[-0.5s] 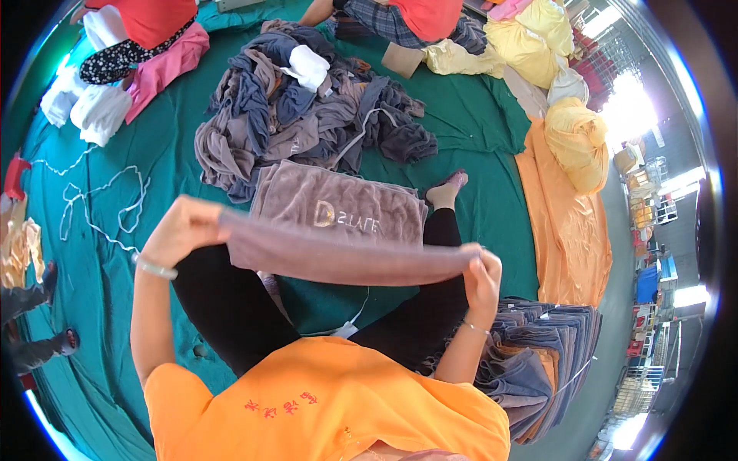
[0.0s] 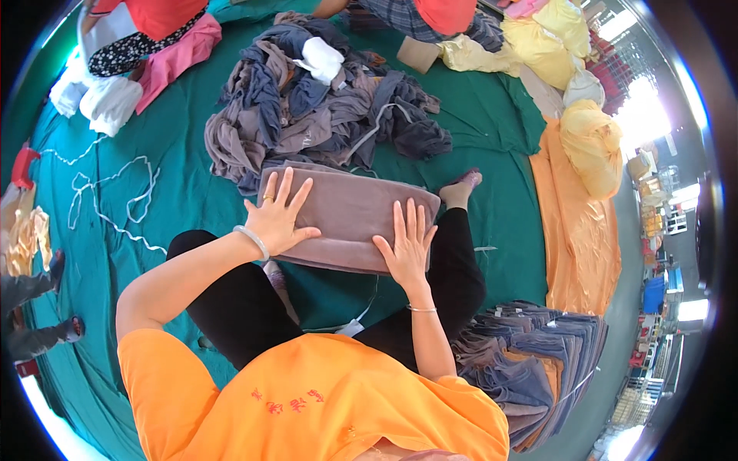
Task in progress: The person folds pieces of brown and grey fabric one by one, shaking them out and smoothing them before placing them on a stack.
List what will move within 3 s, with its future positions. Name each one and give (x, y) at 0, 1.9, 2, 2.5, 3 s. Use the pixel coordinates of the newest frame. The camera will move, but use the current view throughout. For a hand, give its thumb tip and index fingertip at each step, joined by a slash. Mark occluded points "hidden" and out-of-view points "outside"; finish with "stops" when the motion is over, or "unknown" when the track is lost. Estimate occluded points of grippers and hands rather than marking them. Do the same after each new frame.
grey-brown towel with gold logo: hidden (404, 139) (414, 123) (337, 130) (387, 130)
left hand: (318, 232)/(310, 180) (370, 163)/(377, 127) (363, 165)/(366, 146) (339, 81)/(358, 85) (320, 88)/(330, 90)
right hand: (376, 236)/(400, 204) (428, 124)/(425, 109) (466, 90)/(446, 79) (380, 138)/(372, 122) (495, 119)/(486, 118)

